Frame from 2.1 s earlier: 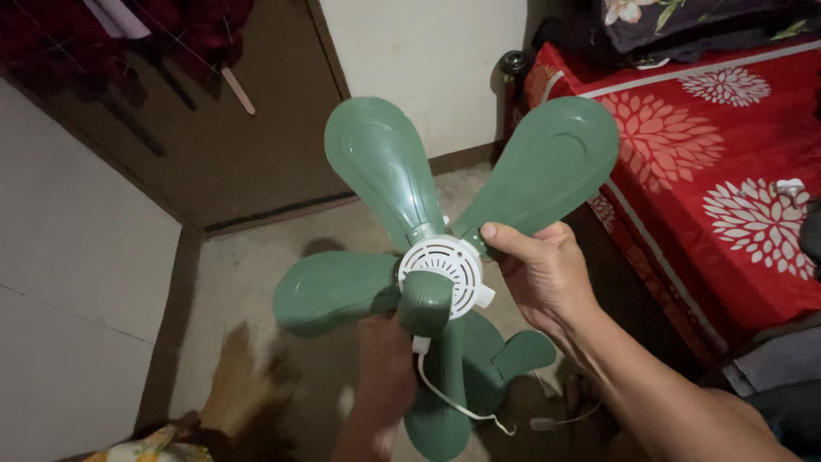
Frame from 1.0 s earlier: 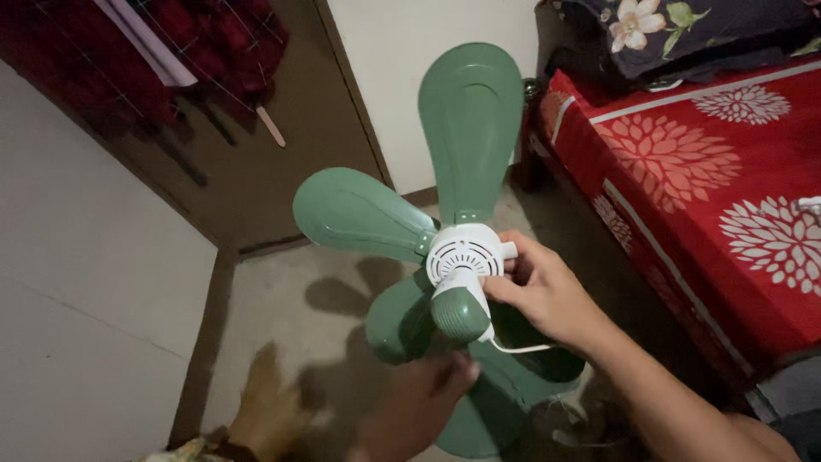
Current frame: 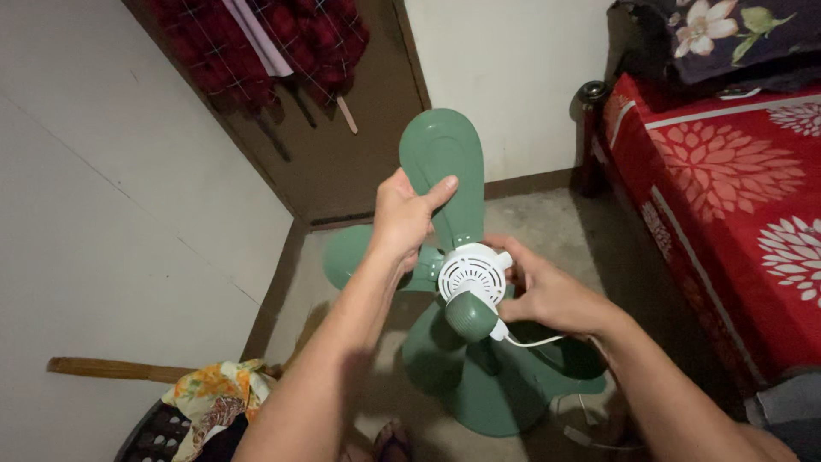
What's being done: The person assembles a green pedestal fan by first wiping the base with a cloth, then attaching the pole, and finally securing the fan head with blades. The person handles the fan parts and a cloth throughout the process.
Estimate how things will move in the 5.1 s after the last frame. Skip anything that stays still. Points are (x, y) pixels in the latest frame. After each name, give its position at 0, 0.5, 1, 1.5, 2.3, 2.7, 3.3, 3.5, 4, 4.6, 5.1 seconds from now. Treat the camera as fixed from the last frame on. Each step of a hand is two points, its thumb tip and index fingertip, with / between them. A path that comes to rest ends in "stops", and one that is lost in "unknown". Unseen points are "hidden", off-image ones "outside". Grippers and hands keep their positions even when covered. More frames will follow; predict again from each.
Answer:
green fan head with white motor: (471, 278) (457, 242) (458, 226) (450, 263) (462, 268) (467, 273) (467, 272) (466, 271) (469, 270) (450, 278) (422, 279)
left hand: (455, 181)/(450, 164) (426, 140)/(410, 125) (405, 121)/(387, 111) (415, 164)/(409, 165) (429, 197)/(425, 211) (439, 207)/(436, 221) (430, 205)/(433, 209) (429, 205)/(427, 205) (415, 216)/(401, 210) (436, 307)/(457, 311) (402, 304)/(415, 304)
right hand: (487, 312)/(476, 245) (540, 249)/(554, 226) (432, 291)/(508, 217) (422, 289)/(471, 223) (436, 298)/(477, 235) (444, 298)/(476, 238) (447, 295)/(475, 241) (449, 292)/(471, 239) (441, 299)/(485, 233) (452, 294)/(463, 230) (431, 379)/(463, 292)

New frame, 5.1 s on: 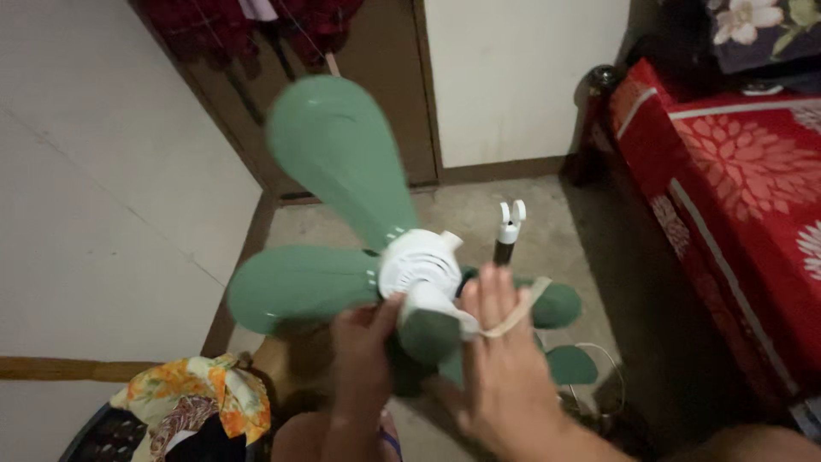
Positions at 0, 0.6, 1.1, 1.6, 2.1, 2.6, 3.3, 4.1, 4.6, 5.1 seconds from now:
green fan head with white motor: (418, 269) (396, 303) (466, 351) (479, 307) (492, 294) (468, 293) stops
green fan blade: (568, 366) (568, 366) (568, 366) (614, 282) (748, 130) (650, 171) (573, 197) (567, 193) (576, 189) (574, 195)
left hand: (396, 299)/(408, 297) (343, 324)/(351, 320) (442, 324)/(440, 317) (461, 306)/(459, 288) (456, 300)/(475, 314) (428, 304)/(450, 301) (425, 312)/(443, 309) (430, 310)/(448, 307) (432, 313)/(447, 309) (433, 305)/(445, 298)
right hand: (432, 387)/(475, 287) (584, 340)/(593, 345) (539, 360)/(558, 345) (611, 303)/(624, 294) (671, 201)/(666, 192) (599, 233)/(586, 222) (560, 234)/(556, 235) (553, 238)/(550, 226) (559, 240)/(559, 230) (552, 241)/(543, 233)

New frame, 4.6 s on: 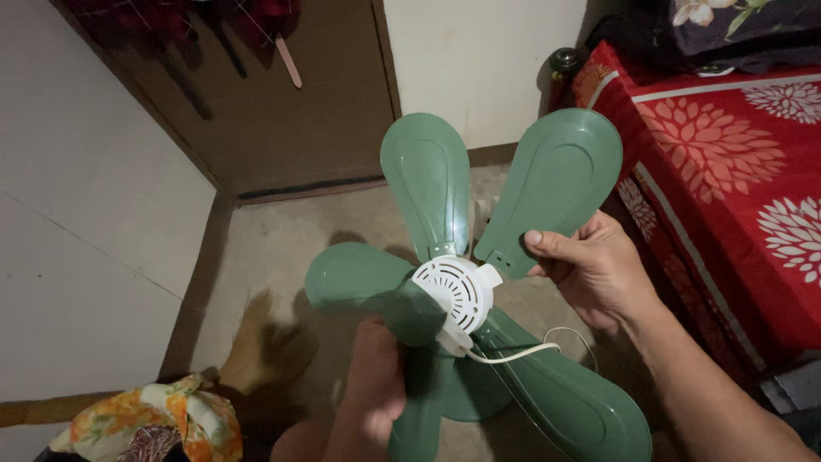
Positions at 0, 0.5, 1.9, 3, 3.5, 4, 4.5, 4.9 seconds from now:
green fan head with white motor: (452, 294) (448, 289) (444, 289) (438, 281) (455, 305) (464, 309) (471, 313) (470, 307)
green fan blade: (554, 187) (553, 193) (561, 195) (562, 195) (468, 180) (477, 192) (482, 201) (464, 185)
left hand: (413, 311)/(428, 306) (414, 303)/(425, 294) (410, 305)/(424, 304) (405, 304)/(423, 302) (439, 322)/(431, 304) (450, 330)/(442, 298) (460, 341)/(434, 327) (436, 355)/(457, 332)
right hand: (536, 232)/(535, 222) (529, 233)/(520, 226) (513, 244)/(515, 234) (546, 236)/(531, 240) (512, 311)/(511, 247) (529, 285)/(526, 284) (531, 282)/(524, 281) outside

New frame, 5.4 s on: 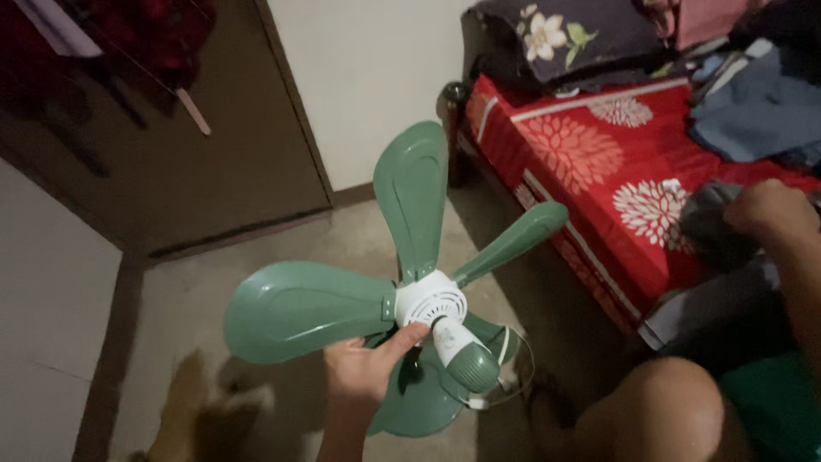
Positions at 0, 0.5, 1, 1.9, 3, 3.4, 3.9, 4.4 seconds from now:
green fan head with white motor: (430, 304) (422, 300) (408, 303) (405, 302) (397, 305) (409, 300) (406, 307) (403, 317)
green fan blade: (413, 195) (401, 194) (392, 200) (402, 202) (346, 211) (344, 197) (363, 204) (404, 212)
dark grey cloth: (716, 221) (714, 181) (451, 286) (440, 286) (449, 294) (466, 277) (473, 292) (416, 289)
left hand: (420, 330)/(413, 322) (413, 323)/(401, 308) (402, 328)/(387, 319) (401, 340)/(400, 327) (378, 320)/(384, 324) (394, 324)/(387, 313) (393, 328)/(380, 326) (410, 332)/(392, 321)
right hand: (733, 187)/(757, 192) (732, 163)/(746, 165) (450, 292)/(441, 266) (441, 294)/(431, 274) (448, 303)/(437, 294) (452, 278)/(461, 269) (466, 272)/(469, 257) (425, 297)/(420, 279)

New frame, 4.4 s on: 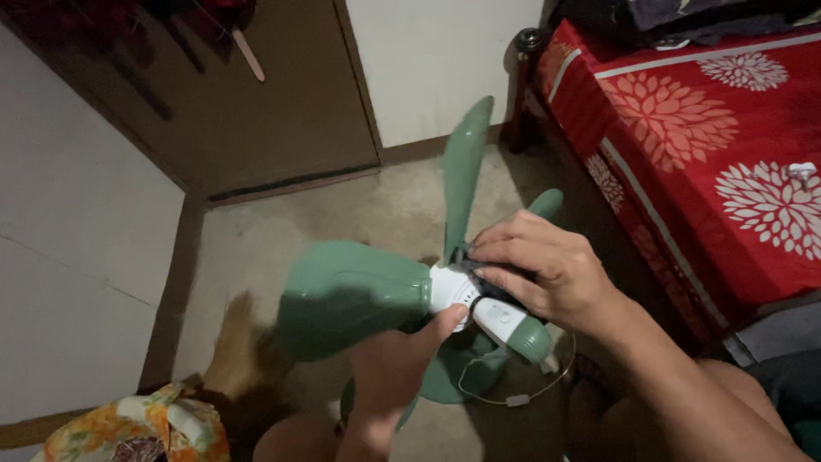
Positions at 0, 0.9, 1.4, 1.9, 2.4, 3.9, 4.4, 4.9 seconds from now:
green fan head with white motor: (452, 293) (456, 290) (455, 298) (456, 299) (465, 319) (462, 307) (476, 264) (488, 241)
green fan blade: (464, 173) (484, 177) (490, 188) (507, 188) (505, 213) (449, 173) (478, 123) (526, 93)
dark grey cloth: (477, 267) (490, 271) (492, 284) (495, 291) (617, 271) (448, 266) (448, 266) (350, 293)
left hand: (459, 312)/(438, 295) (469, 314)/(442, 291) (454, 329)/(469, 310) (468, 331)/(462, 322) (453, 343)/(433, 312) (434, 324)/(421, 305) (463, 287)/(442, 260) (327, 268)/(294, 254)
right hand: (480, 274)/(476, 254) (481, 269)/(485, 256) (477, 290)/(474, 278) (490, 308)/(481, 295) (598, 187)/(607, 176) (543, 382)/(512, 293) (522, 259)/(484, 266) (528, 241)/(503, 250)

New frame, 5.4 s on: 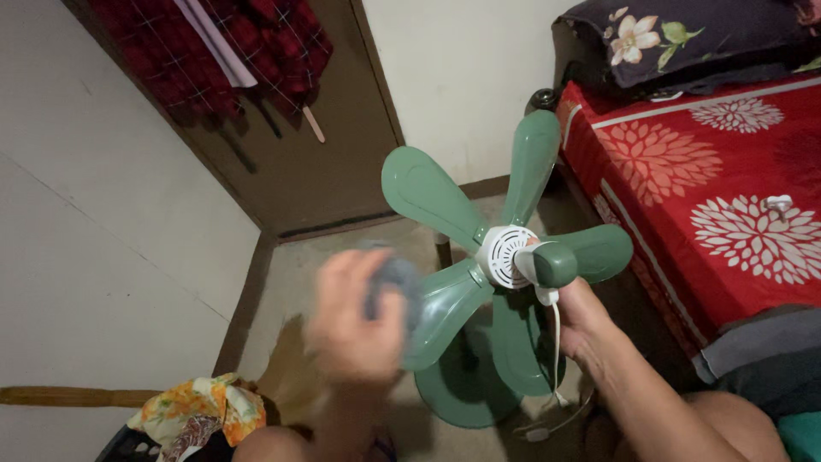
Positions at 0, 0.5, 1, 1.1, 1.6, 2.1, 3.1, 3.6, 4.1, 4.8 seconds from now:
green fan head with white motor: (509, 255) (491, 255) (485, 257) (491, 257) (474, 262) (475, 261) (478, 268) (510, 251) (501, 260) (501, 261)
green fan blade: (532, 164) (509, 150) (500, 141) (512, 140) (464, 155) (459, 156) (455, 167) (529, 151) (507, 156) (517, 170)
dark grey cloth: (391, 289) (443, 286) (423, 277) (425, 276) (418, 295) (421, 302) (422, 268) (433, 278) (448, 276) (396, 332)
left hand: (382, 291)/(378, 258) (457, 277)/(433, 259) (451, 283)/(443, 256) (449, 285)/(446, 257) (433, 269)/(423, 268) (422, 265)/(414, 269) (431, 276)/(433, 255) (439, 278)/(433, 265) (453, 289)/(463, 275) (466, 312)/(465, 299)
right hand: (533, 240)/(506, 250) (510, 251)/(495, 264) (504, 258)/(498, 269) (511, 255)/(501, 267) (483, 270)/(489, 266) (487, 271)/(496, 269) (496, 269)/(499, 283) (532, 255)/(519, 256) (528, 252)/(509, 263) (525, 259)/(516, 267)

